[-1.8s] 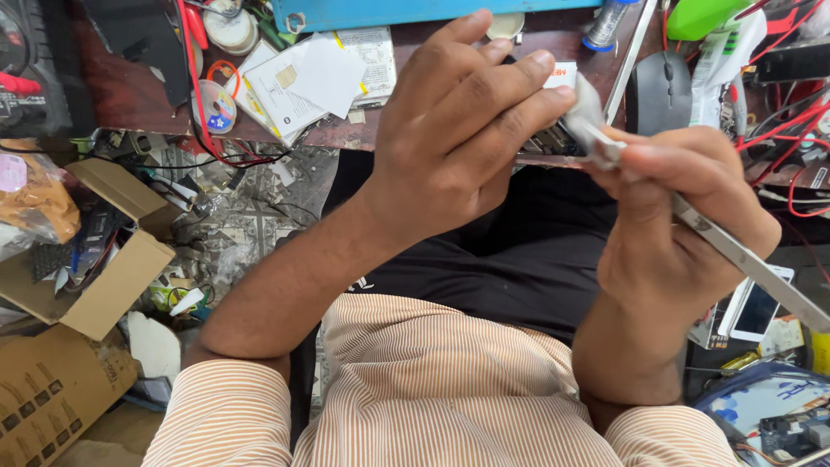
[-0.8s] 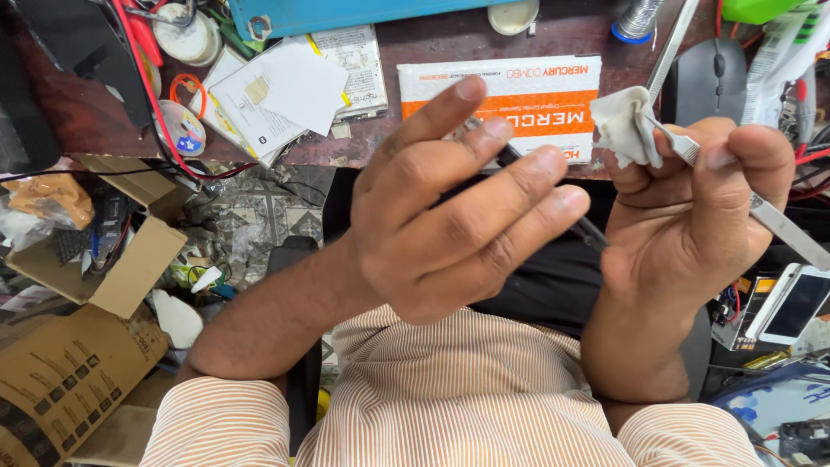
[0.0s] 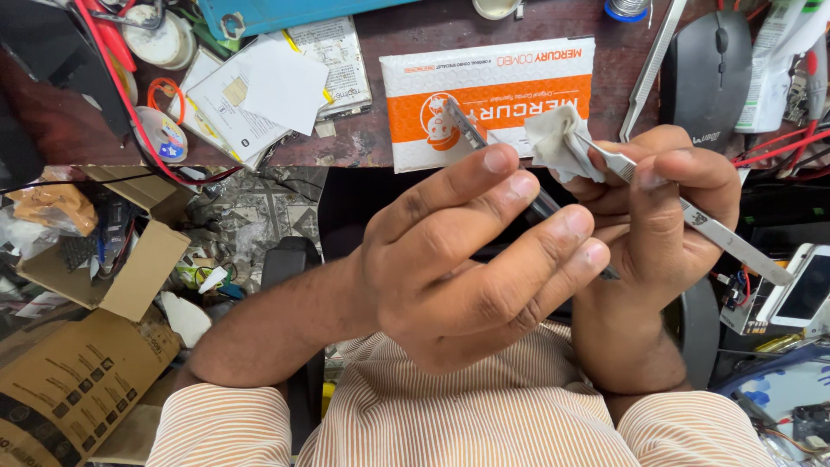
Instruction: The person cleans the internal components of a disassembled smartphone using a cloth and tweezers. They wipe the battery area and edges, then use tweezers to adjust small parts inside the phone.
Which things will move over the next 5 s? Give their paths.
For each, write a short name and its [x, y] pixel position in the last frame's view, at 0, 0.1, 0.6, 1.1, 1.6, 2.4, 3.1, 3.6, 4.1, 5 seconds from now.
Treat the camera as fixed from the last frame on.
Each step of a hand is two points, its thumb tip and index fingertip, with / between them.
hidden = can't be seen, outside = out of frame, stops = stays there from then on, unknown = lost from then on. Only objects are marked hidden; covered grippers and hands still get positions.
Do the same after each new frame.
opened smartphone: [529, 195] [535, 193] [535, 186] [525, 177] [520, 172] [555, 132] [583, 156] [572, 165] [589, 177] [566, 172]
small white cloth: [560, 143] [562, 145] [698, 166] [642, 159] [632, 156] [691, 78] [708, 135] [663, 127] [665, 136] hidden
straight metal tweezers: [681, 210] [684, 213] [700, 273] [651, 267] [646, 266] [706, 221] [741, 261] [693, 273] [696, 280] [665, 160]
left hand: [553, 240]/[601, 241] [558, 244]/[605, 243] [567, 226]/[604, 226] [552, 240]/[597, 213] [548, 229]/[588, 208] [587, 172]/[655, 142] [592, 199]/[660, 177] [590, 213]/[636, 183] [565, 217]/[618, 176] [547, 210]/[603, 171]
right hand: [659, 173]/[656, 167] [663, 169]/[655, 171] [653, 261]/[644, 274] [591, 229]/[639, 217] [609, 216]/[589, 235] [698, 171]/[685, 152] [729, 189]/[793, 162] [685, 196]/[674, 168] [694, 195]/[696, 158] [609, 102]/[648, 67]

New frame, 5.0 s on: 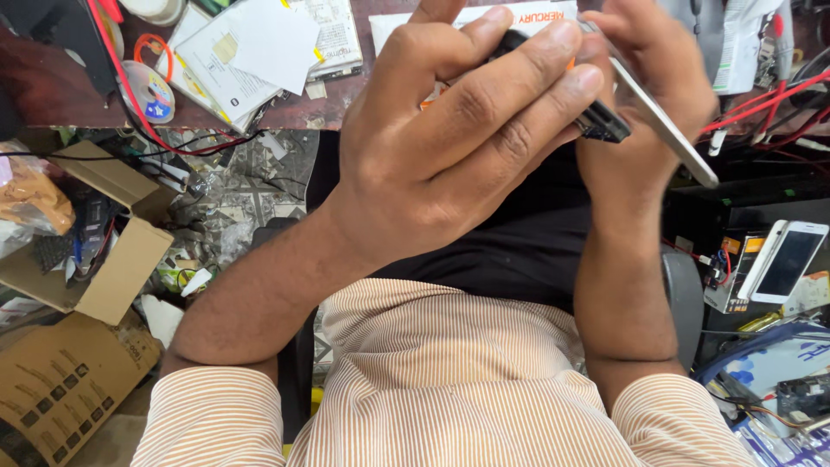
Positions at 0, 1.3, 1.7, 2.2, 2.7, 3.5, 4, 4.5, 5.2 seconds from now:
opened smartphone: [558, 80] [542, 75] [543, 73] [551, 78] [552, 79] [525, 67] [524, 63] [537, 78] [541, 125]
straight metal tweezers: [648, 104] [665, 212] [654, 201] [716, 191] [650, 205] [635, 205] [634, 206] [740, 155] [631, 175]
left hand: [539, 132]/[594, 65] [528, 130]/[576, 57] [516, 123]/[566, 53] [504, 122]/[554, 55] [517, 126]/[570, 50] [515, 127]/[566, 45] [521, 129]/[567, 48] [531, 123]/[561, 64] [520, 144]/[547, 99]
right hand: [594, 52]/[630, 9] [609, 114]/[589, 91] [599, 111]/[586, 88] [672, 132]/[697, 93] [637, 128]/[639, 93] [623, 127]/[599, 102] [610, 118]/[582, 91] [705, 105]/outside [557, 179]/[604, 144]

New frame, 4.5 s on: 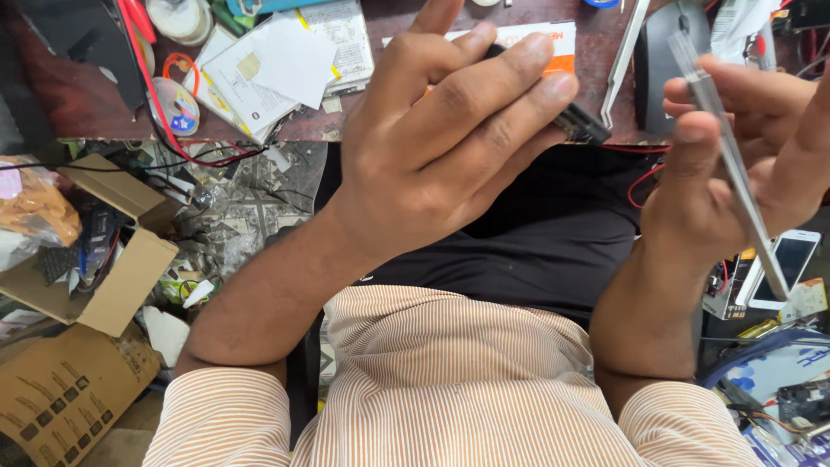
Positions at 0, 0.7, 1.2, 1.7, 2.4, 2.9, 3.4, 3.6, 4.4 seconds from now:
opened smartphone: [545, 93] [538, 138] [531, 100] [537, 82] [527, 90] [509, 85] [547, 80] [533, 65] [490, 90]
straight metal tweezers: [729, 162] [630, 181] [612, 113] [615, 107] [661, 179] [625, 183] [663, 198] [724, 187] [542, 208]
left hand: [538, 133]/[567, 81] [529, 152]/[554, 112] [524, 112]/[569, 65] [514, 101]/[574, 39] [576, 137]/[570, 59] [557, 124]/[571, 54] [538, 119]/[599, 24] [504, 134]/[587, 1] [473, 142]/[549, 32]
right hand: [695, 117]/[825, 53] [562, 185]/[604, 153] [534, 134]/[583, 149] [546, 124]/[575, 141] [599, 140]/[640, 169] [564, 128]/[609, 169] [624, 150]/[650, 177] [706, 140]/[715, 152] [494, 184]/[531, 201]

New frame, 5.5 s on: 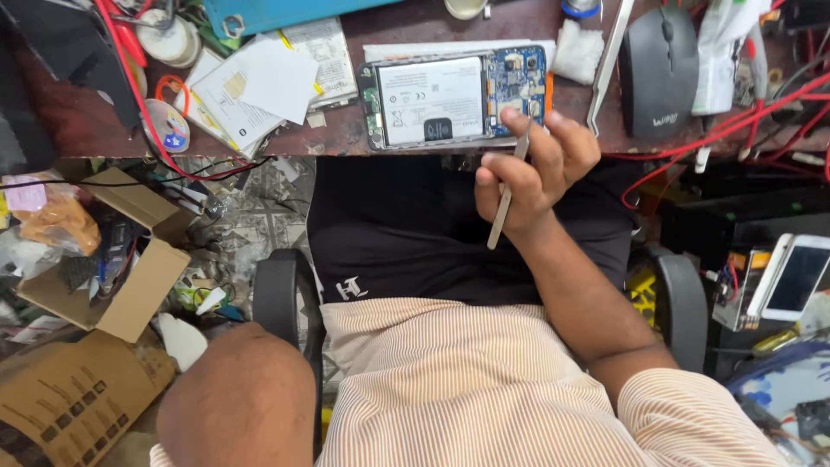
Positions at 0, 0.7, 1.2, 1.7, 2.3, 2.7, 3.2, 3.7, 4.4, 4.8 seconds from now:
straight metal tweezers: [510, 185] [464, 209] [496, 219] [478, 203] [424, 153] [433, 156] [430, 163] [441, 171] stops
right hand: [478, 169]/[495, 158] [427, 213]/[441, 197] [461, 218]/[474, 198] [459, 167]/[457, 150] [384, 116]/[383, 104] [391, 120]/[397, 118] [388, 124]/[400, 122] [403, 128]/[414, 133] stops

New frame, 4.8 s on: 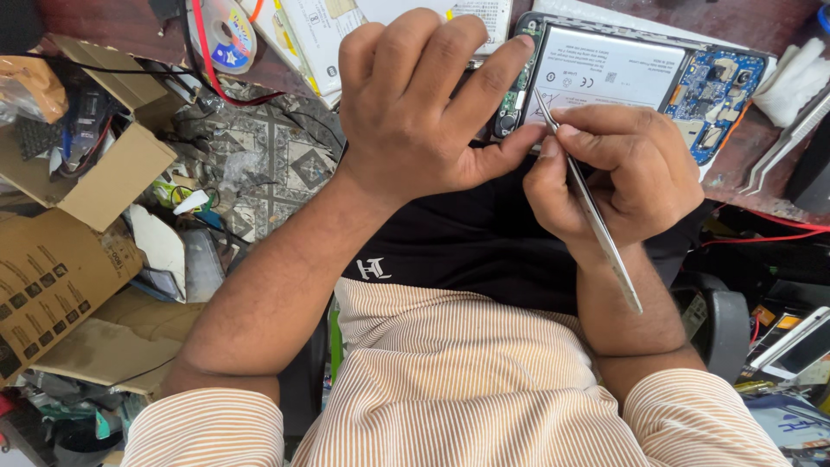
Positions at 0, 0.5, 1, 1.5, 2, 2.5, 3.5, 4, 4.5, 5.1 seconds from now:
straight metal tweezers: [587, 201] [631, 195] [624, 191] [622, 187] [621, 185] [620, 177] [602, 172] [601, 171] [656, 159] [688, 46]
left hand: [526, 117]/[515, 32] [549, 47]/[526, 39] unknown
right hand: [555, 126]/[572, 140] [587, 123]/[607, 127] [585, 114]/[608, 124] [585, 108]/[606, 120] [583, 105]/[604, 118] [576, 108]/[599, 109] [551, 120]/[566, 106] [547, 116]/[561, 107] [584, 109]/[605, 93] [598, 63]/outside

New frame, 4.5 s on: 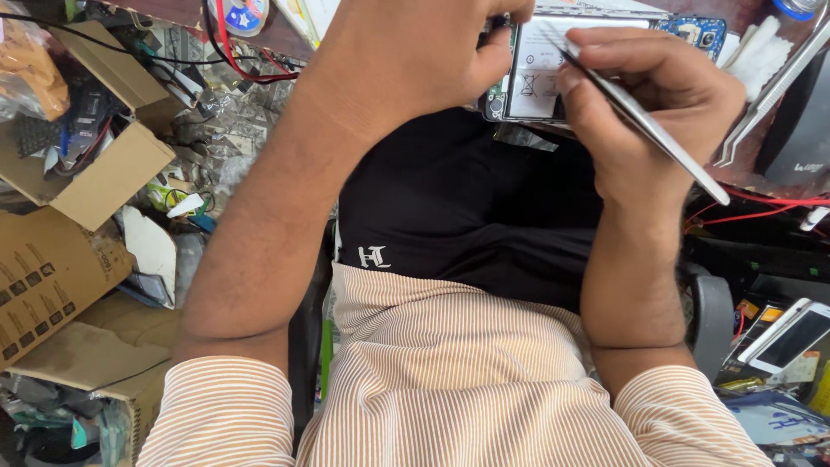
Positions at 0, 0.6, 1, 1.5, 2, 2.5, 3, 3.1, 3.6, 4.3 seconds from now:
straight metal tweezers: [635, 114] [661, 18] [656, 28] [648, 17] [639, 19] [623, 24] [634, 29] [639, 29] [639, 43] [635, 35]
left hand: [500, 36]/[503, 14] [489, 44]/[462, 48] [488, 40]/[458, 54] [494, 40]/[458, 55] [494, 46]/[458, 56] stops
right hand: [570, 71]/[588, 53] [582, 34]/outside [577, 36]/outside [585, 55]/outside [586, 49]/outside [584, 53]/outside [577, 68]/[660, 7] [574, 69]/[661, 2] [560, 47]/[565, 42] [558, 38]/[563, 39]

